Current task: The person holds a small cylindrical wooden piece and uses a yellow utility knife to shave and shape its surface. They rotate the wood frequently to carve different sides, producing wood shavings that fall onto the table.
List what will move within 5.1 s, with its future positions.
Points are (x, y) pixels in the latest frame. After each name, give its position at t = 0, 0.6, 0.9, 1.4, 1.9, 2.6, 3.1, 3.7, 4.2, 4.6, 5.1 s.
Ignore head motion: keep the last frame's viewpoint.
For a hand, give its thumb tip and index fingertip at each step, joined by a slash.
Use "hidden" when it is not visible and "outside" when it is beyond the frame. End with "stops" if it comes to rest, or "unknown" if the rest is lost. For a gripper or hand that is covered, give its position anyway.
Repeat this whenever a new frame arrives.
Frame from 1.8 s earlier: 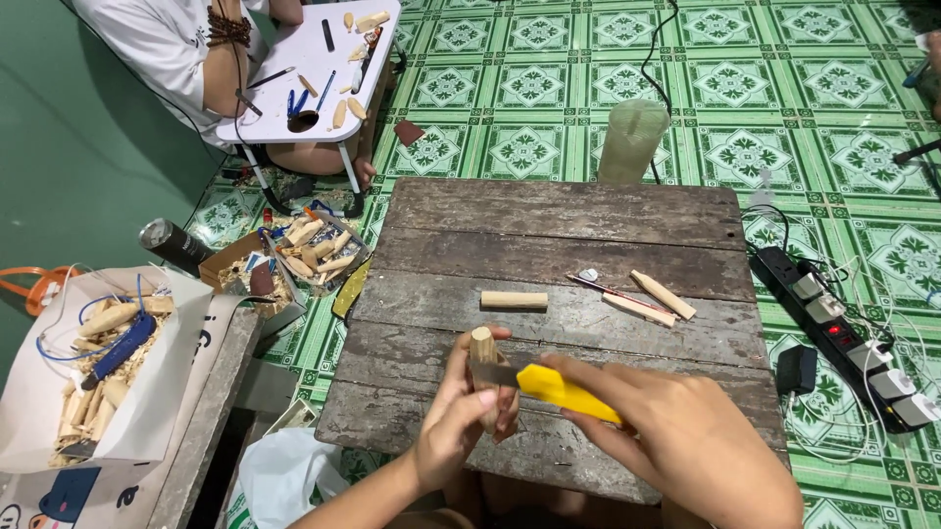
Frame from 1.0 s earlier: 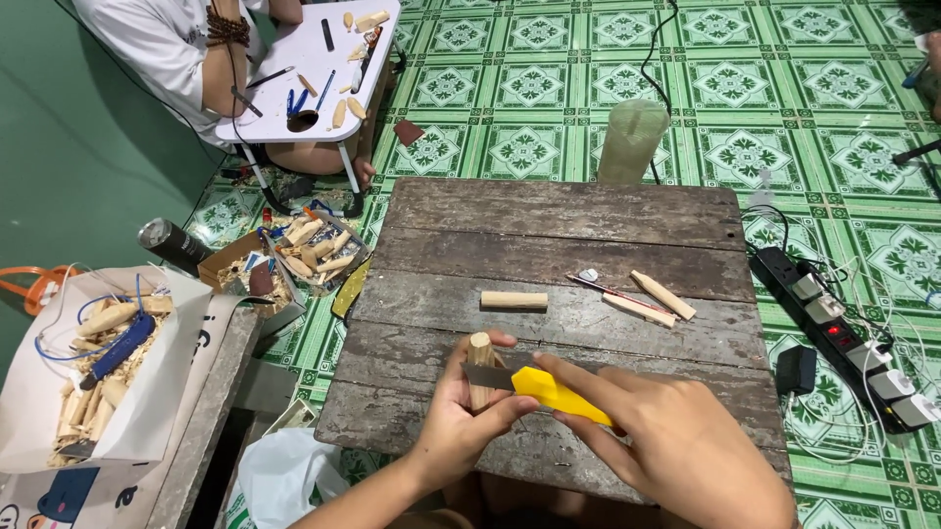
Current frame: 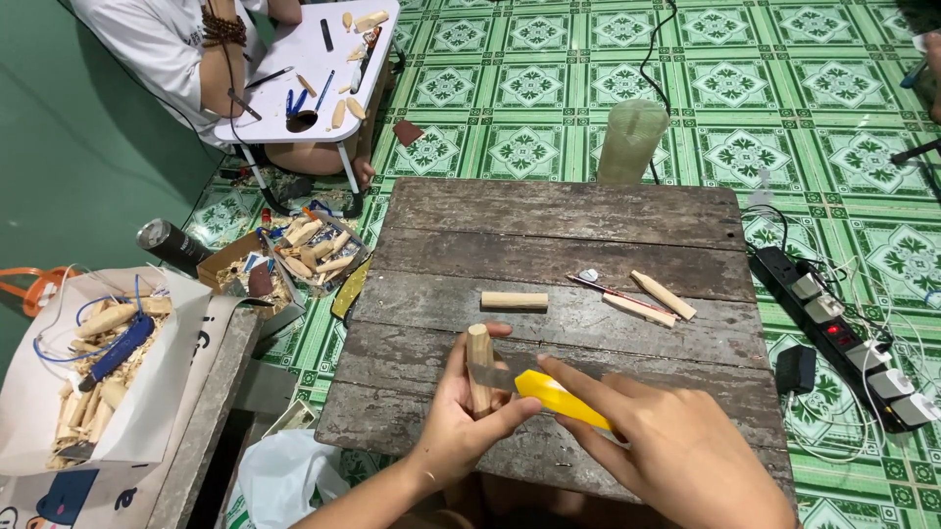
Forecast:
carved wooden dowel: (479, 369) (487, 374) (485, 374) (480, 369) (470, 373) (480, 368) (488, 377) (483, 380) (484, 380) (476, 386) (476, 397)
yellow utility knife: (551, 395) (555, 397) (554, 399) (547, 387) (542, 401) (552, 398) (565, 388) (540, 414) (540, 406) (560, 366) (545, 392)
left hand: (534, 408)/(509, 329) (535, 406)/(524, 343) (535, 409)/(521, 349) (526, 390)/(512, 348) (520, 407)/(506, 345) (529, 403)/(512, 353) (489, 381)/(518, 338) (527, 429)/(518, 343) (534, 421)/(525, 358) (523, 410)/(521, 382) (518, 412)/(529, 342)
right hand: (581, 432)/(550, 362) (577, 431)/(554, 364) (580, 436)/(551, 364) (562, 423)/(553, 346) (567, 433)/(544, 358) (571, 433)/(556, 361) (582, 422)/(574, 351) (555, 442)/(535, 390) (555, 438)/(536, 378) (569, 398)/(564, 310) (549, 418)/(540, 347)

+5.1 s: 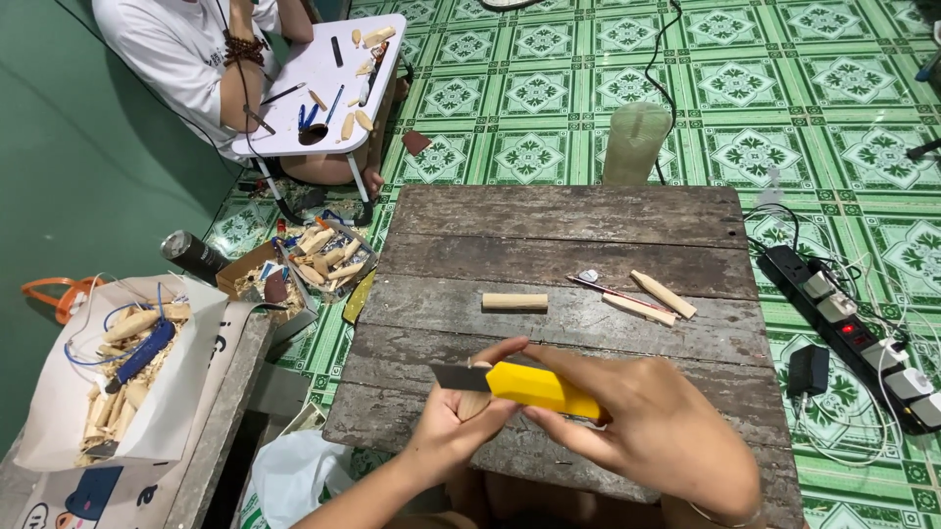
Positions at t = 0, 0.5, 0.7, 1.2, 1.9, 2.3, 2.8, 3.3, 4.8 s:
carved wooden dowel: (473, 395) (484, 379) (478, 363) (495, 344) (512, 360) (511, 355) (512, 361) (512, 361) (514, 352)
yellow utility knife: (537, 388) (625, 344) (610, 367) (588, 343) (562, 343) (569, 392) (570, 405) (570, 407) (570, 388)
left hand: (514, 410)/(524, 341) (477, 364)/(518, 343) (469, 358)/(486, 323) (476, 366)/(473, 336) (511, 400)/(511, 328) (519, 426)/(504, 323) (522, 439)/(507, 331) (522, 434)/(506, 331) (515, 420)/(506, 333)
right hand: (541, 413)/(532, 344) (610, 380)/(625, 279) (597, 400)/(609, 301) (578, 389)/(583, 300) (564, 370)/(563, 326) (588, 418)/(570, 373) (583, 429)/(567, 385) (581, 431)/(581, 388) (573, 411)/(574, 371)

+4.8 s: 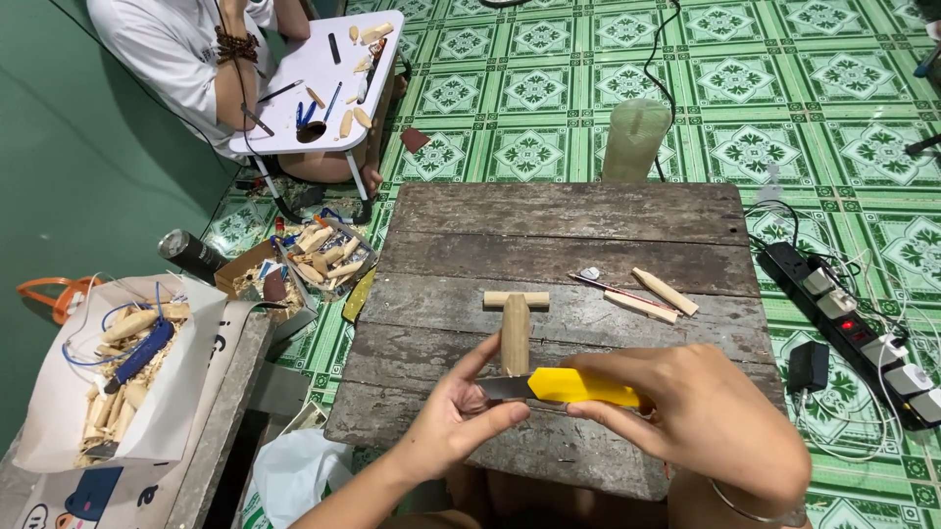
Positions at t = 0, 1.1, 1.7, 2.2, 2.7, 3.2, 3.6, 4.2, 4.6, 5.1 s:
carved wooden dowel: (515, 350) (483, 371) (471, 362) (477, 380) (481, 394) (477, 393) (472, 384) (469, 387) (461, 372) (459, 364)
yellow utility knife: (572, 386) (538, 403) (526, 398) (526, 414) (528, 428) (553, 410) (529, 423) (525, 420) (521, 399) (519, 392)
left hand: (516, 418)/(507, 331) (526, 422)/(489, 352) (513, 409)/(486, 338) (512, 428)/(468, 303) (514, 443)/(490, 330) (514, 440)/(480, 329) (526, 465)/(463, 320) (516, 430)/(470, 322) (517, 409)/(451, 310) (517, 401)/(449, 303)
right hand: (575, 410)/(575, 369) (546, 425)/(539, 372) (532, 422)/(533, 375) (541, 438)/(530, 389) (540, 451)/(529, 405) (567, 431)/(556, 390) (546, 448)/(530, 401) (542, 446)/(523, 397) (535, 422)/(524, 382) (534, 413)/(524, 377)

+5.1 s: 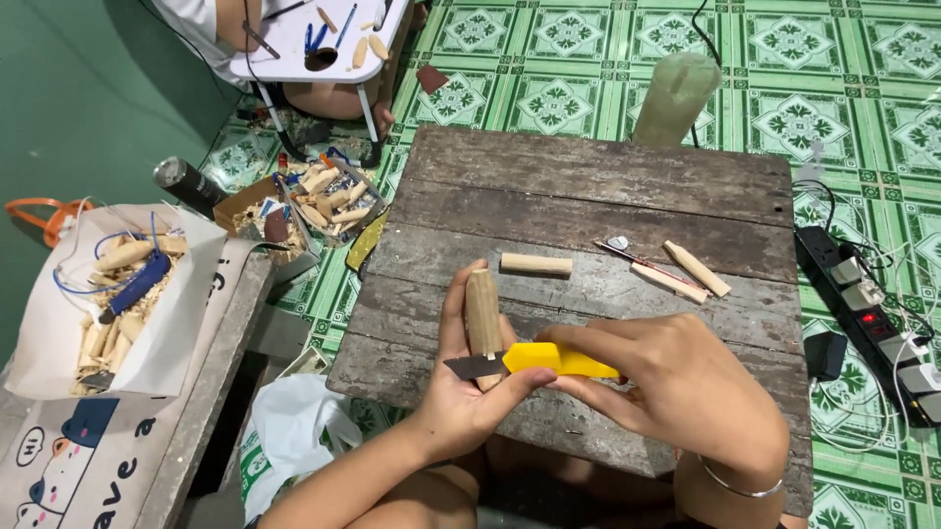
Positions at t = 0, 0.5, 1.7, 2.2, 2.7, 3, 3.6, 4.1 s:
carved wooden dowel: (484, 326) (476, 329) (488, 342) (489, 344) (475, 337) (471, 342) (497, 352) (490, 343)
yellow utility knife: (547, 360) (540, 351) (554, 378) (552, 379) (541, 364) (538, 368) (566, 378) (560, 366)
left hand: (543, 369)/(477, 260) (536, 361)/(474, 267) (550, 390)/(495, 275) (554, 397)/(504, 287) (536, 378)/(482, 282) (535, 378)/(476, 279) (549, 395)/(502, 293) (544, 384)/(502, 286)
right hand: (562, 383)/(553, 345) (552, 376)/(550, 334) (574, 397)/(564, 363) (572, 403)/(556, 356) (556, 393)/(543, 345) (555, 389)/(545, 347) (583, 400)/(577, 366) (575, 389)/(564, 348)

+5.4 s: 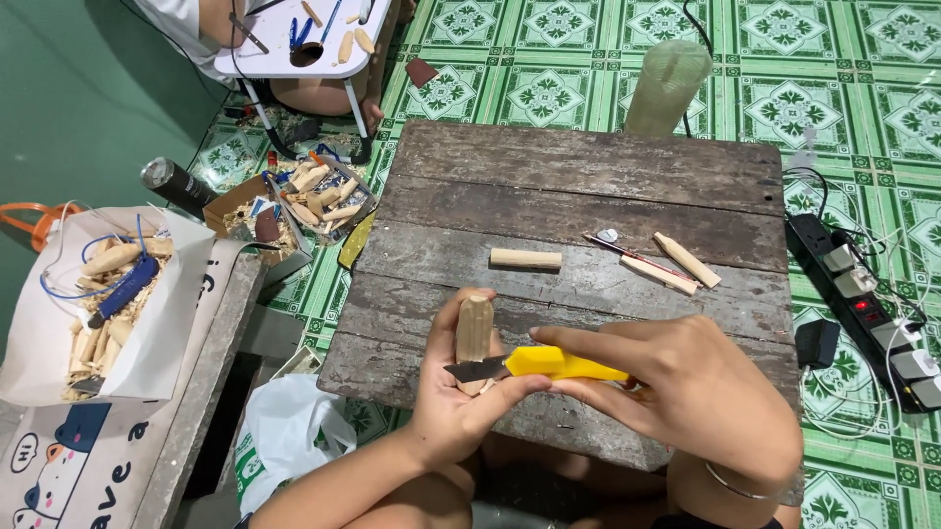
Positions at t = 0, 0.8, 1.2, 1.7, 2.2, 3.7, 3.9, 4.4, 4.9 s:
carved wooden dowel: (473, 342) (444, 330) (465, 349) (458, 340) (469, 351) (463, 339) (466, 341) (458, 335) (467, 344)
yellow utility knife: (551, 363) (523, 336) (548, 362) (541, 351) (548, 364) (541, 349) (545, 352) (534, 346) (545, 359)
left hand: (535, 381)/(485, 289) (506, 350)/(444, 274) (533, 383)/(483, 308) (523, 369)/(477, 299) (532, 379)/(486, 307) (525, 362)/(477, 285) (529, 367)/(489, 298) (517, 354)/(480, 291) (525, 375)/(495, 309)
right hand: (565, 388)/(546, 340) (541, 366)/(518, 309) (565, 388)/(549, 340) (550, 376)/(534, 326) (564, 387)/(547, 343) (550, 373)/(532, 321) (550, 378)/(534, 326) (542, 368)/(532, 318) (552, 385)/(539, 334)

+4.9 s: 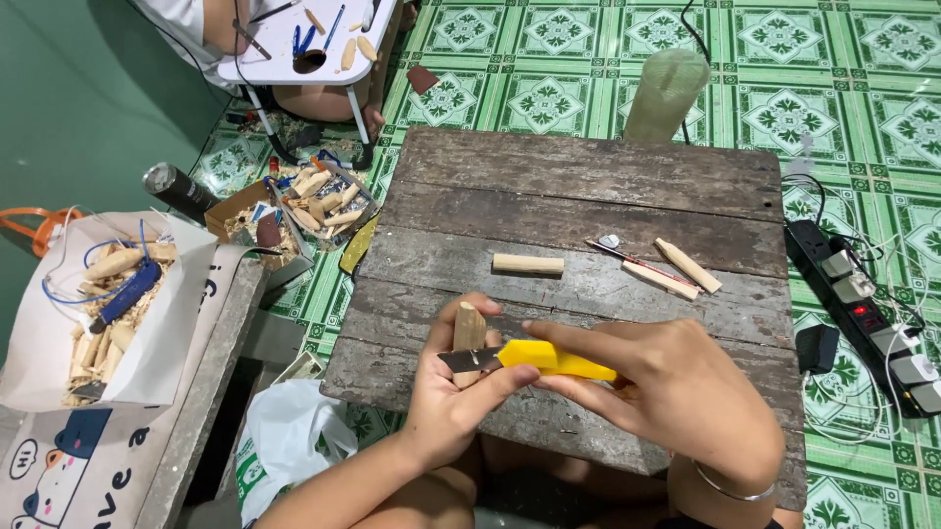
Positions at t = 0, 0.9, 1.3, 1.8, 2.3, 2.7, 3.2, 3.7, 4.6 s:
left hand: (524, 375)/(495, 309) (534, 382)/(496, 306) (532, 379)/(486, 297) (535, 393)/(495, 314) (524, 375)/(484, 298) (515, 366)/(471, 293) (513, 361)/(473, 302) (522, 373)/(481, 308) (530, 384)/(489, 309)
right hand: (551, 383)/(538, 334) (555, 394)/(544, 345) (558, 393)/(542, 346) (556, 402)/(537, 350) (544, 387)/(530, 334) (536, 376)/(524, 329) (537, 379)/(529, 322) (545, 385)/(533, 332) (552, 397)/(537, 343)

